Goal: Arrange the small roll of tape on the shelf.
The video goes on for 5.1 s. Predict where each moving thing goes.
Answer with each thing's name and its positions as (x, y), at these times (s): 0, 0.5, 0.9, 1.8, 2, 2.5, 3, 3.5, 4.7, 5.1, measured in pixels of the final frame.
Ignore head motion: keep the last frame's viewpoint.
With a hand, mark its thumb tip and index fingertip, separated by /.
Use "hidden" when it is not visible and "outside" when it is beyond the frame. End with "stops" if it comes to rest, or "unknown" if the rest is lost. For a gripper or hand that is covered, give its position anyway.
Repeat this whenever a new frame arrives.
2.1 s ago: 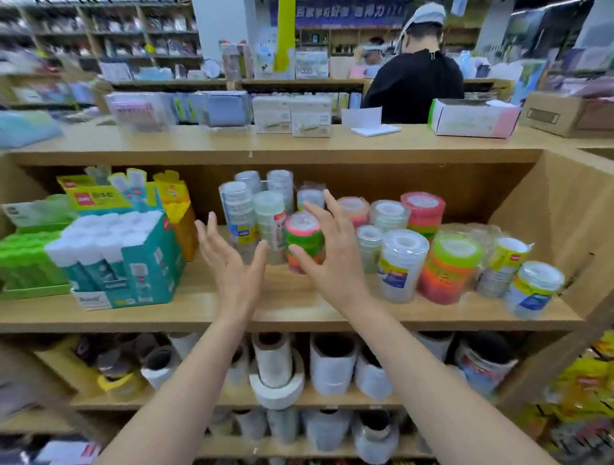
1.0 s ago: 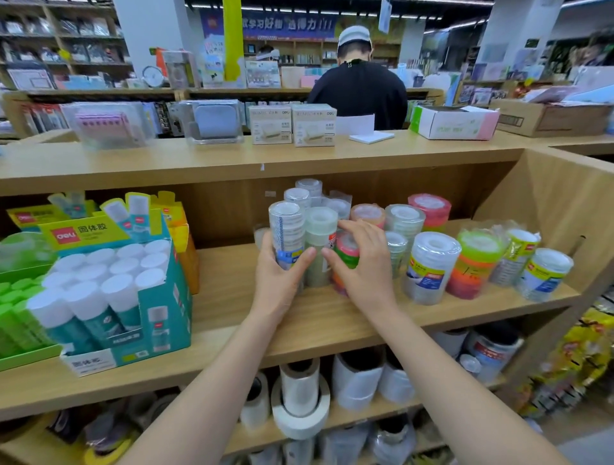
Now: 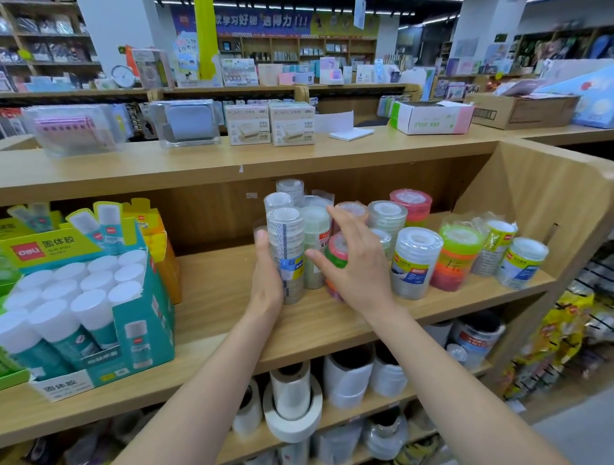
pink-topped neon tape stack: (410, 208) (410, 208) (410, 208) (410, 208) (410, 208) (412, 206) (419, 207) (452, 204) (464, 201) (478, 193)
short tape stack with blue-yellow label: (520, 263) (520, 263) (520, 263) (504, 251) stops
left hand: (265, 229)/(302, 229) (276, 236)/(260, 221) (373, 255)/(366, 225) (467, 243)/(445, 226) (468, 223)/(437, 207) (433, 209)/(403, 202) (433, 215)/(403, 196) (468, 211)/(431, 198) (465, 215)/(427, 211) (462, 199)/(427, 204)
right hand: (308, 247)/(330, 206) (313, 250)/(328, 213) (422, 227)/(415, 207) (489, 257)/(482, 219) (512, 219)/(500, 190) (432, 202)/(415, 191) (430, 211)/(419, 196) (451, 202)/(446, 189) (464, 208)/(462, 190) (488, 187)/(480, 172)

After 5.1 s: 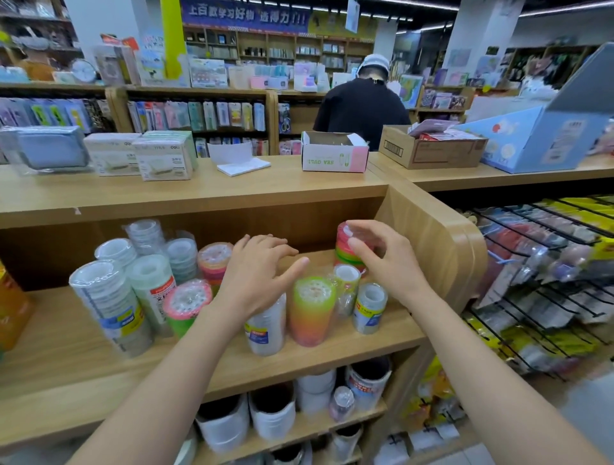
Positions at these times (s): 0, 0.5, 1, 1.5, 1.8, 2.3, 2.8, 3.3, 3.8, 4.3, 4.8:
green-topped neon tape stack: (313, 310) (311, 309) (318, 246) (324, 249) (317, 249) stops
clear greenish tape stack: (257, 254) (257, 254) (257, 254) (257, 254) (257, 254) (257, 254) (257, 254) (257, 254) (255, 263) (272, 256) (279, 253)
left hand: (306, 257)/(297, 251) (284, 265)/(292, 260) (282, 261)/(291, 249) (298, 257)/(291, 242) (297, 261)/(284, 235) (297, 262)/(284, 235) (253, 252)/(255, 240) (237, 275)/(231, 270) (239, 285)/(235, 266) (240, 280)/(237, 263) (249, 279)/(247, 250)
right hand: (350, 241)/(347, 222) (304, 319)/(303, 264) (312, 247)/(326, 209) (313, 251)/(321, 217) (307, 252)/(313, 224) (316, 255)/(314, 227) (288, 239)/(286, 224) (249, 319)/(250, 273) (254, 258)/(253, 242) (260, 256)/(270, 237) (269, 264)/(270, 230)

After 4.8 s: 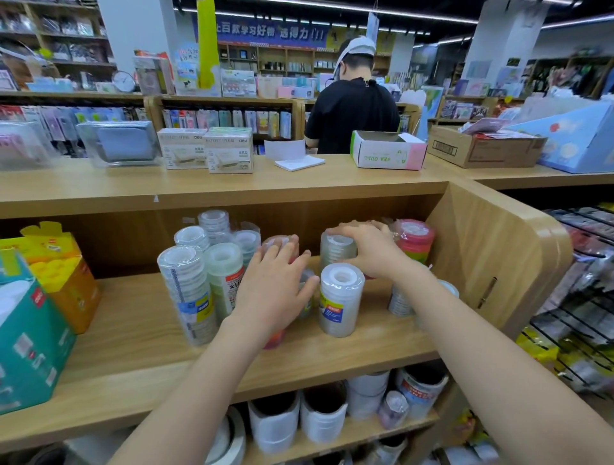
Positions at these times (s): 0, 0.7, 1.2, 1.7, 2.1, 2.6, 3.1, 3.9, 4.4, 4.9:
tall clear tape stack with blue-yellow label: (189, 294) (189, 294) (189, 294) (190, 293) (185, 329) (345, 249) (468, 214) (446, 251) (444, 249) (446, 245)
left hand: (317, 271)/(310, 243) (317, 270)/(309, 243) (276, 278)/(278, 260) (212, 302)/(195, 292) (208, 338)/(197, 307) (314, 291)/(302, 247) (417, 283)/(421, 244) (410, 293)/(419, 258) (403, 275)/(405, 255) (185, 260)/(166, 235)
right hand: (329, 259)/(328, 226) (330, 248)/(338, 223) (308, 257)/(306, 238) (240, 327)/(245, 260) (188, 322)/(203, 264) (341, 234)/(390, 180) (463, 204)/(504, 164) (435, 248)/(454, 232) (438, 237)/(451, 213) (227, 260)/(228, 228)

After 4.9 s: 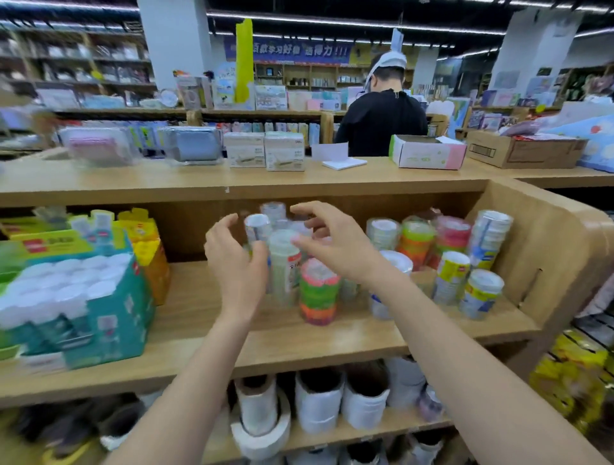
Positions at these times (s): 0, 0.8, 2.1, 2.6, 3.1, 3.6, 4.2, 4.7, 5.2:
tall clear tape stack with blue-yellow label: (258, 235) (273, 235) (505, 262) (506, 263) (508, 252) stops
tall clear tape stack with blue-yellow label: (274, 213) (274, 213) (274, 213) (274, 213) (274, 213) (274, 213) (269, 236) (232, 246) (354, 257)
left hand: (254, 240)/(237, 219) (280, 245)/(270, 214) (479, 301)/(491, 269) (479, 302)/(490, 266) (426, 247)/(424, 234) (261, 227)/(263, 214) (274, 239)/(266, 220) (243, 244)/(224, 221) (369, 259)/(349, 229)
right hand: (292, 240)/(291, 213) (267, 228)/(288, 188) (499, 253)/(528, 223) (502, 252)/(535, 216) (456, 224)/(458, 204) (281, 242)/(284, 212) (284, 243)/(290, 209) (276, 238)/(285, 208) (361, 235)/(375, 200)

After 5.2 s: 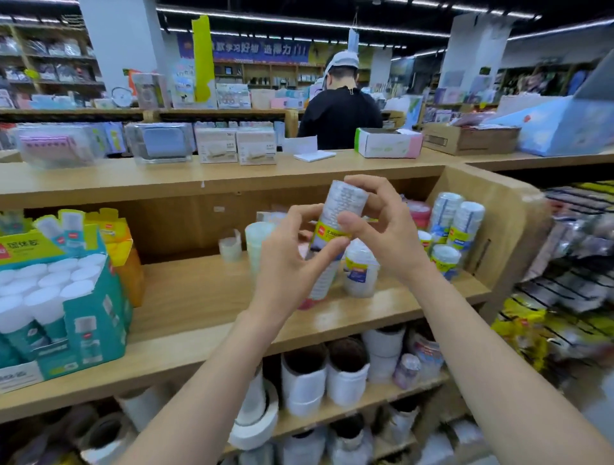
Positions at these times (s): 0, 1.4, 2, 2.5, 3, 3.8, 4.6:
tall clear tape stack with blue-yellow label: (332, 238) (480, 248) (484, 244) (489, 241) stops
wide white tape stack with blue-yellow label: (360, 268) (360, 268) (361, 266) (363, 264) (370, 246) (392, 240) (403, 236)
left hand: (346, 236)/(326, 211) (443, 280)/(456, 251) (405, 260)/(411, 236) (332, 264)/(326, 249) (338, 259)/(335, 243) (386, 241)/(383, 208) (404, 235)/(406, 221)
right hand: (338, 215)/(347, 183) (470, 246)/(505, 209) (455, 236)/(471, 207) (351, 268)/(352, 232) (362, 242)/(365, 216) (387, 221)/(389, 203) (426, 192)/(423, 183)

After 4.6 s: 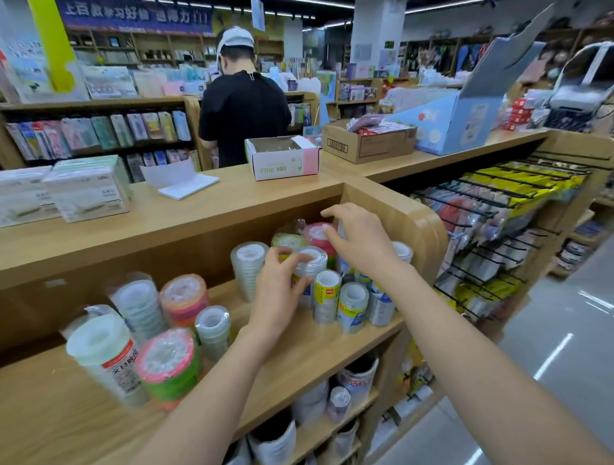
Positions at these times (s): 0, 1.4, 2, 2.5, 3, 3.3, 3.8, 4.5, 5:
slim small tape stack with yellow label: (326, 296) (328, 295) (310, 308) (296, 314) (294, 314) (316, 328) (352, 322) (354, 312) (354, 312)
short tape stack with blue-yellow label: (352, 307) (352, 307) (352, 307) (346, 312) (329, 304) (333, 310) stops
left hand: (309, 276)/(310, 258) (341, 298)/(297, 267) (313, 300)/(309, 292) (303, 309)/(285, 282) (306, 323)/(286, 296) (316, 341)/(309, 315) (337, 345)/(312, 298) (328, 340)/(317, 297) (181, 398)/(151, 353)
right hand: (325, 225)/(322, 213) (342, 240)/(343, 219) (341, 265)/(332, 253) (355, 306)/(328, 279) (334, 301)/(323, 277) (304, 326)/(303, 288) (344, 320)/(349, 292) (346, 321)/(351, 280) (218, 367)/(207, 322)

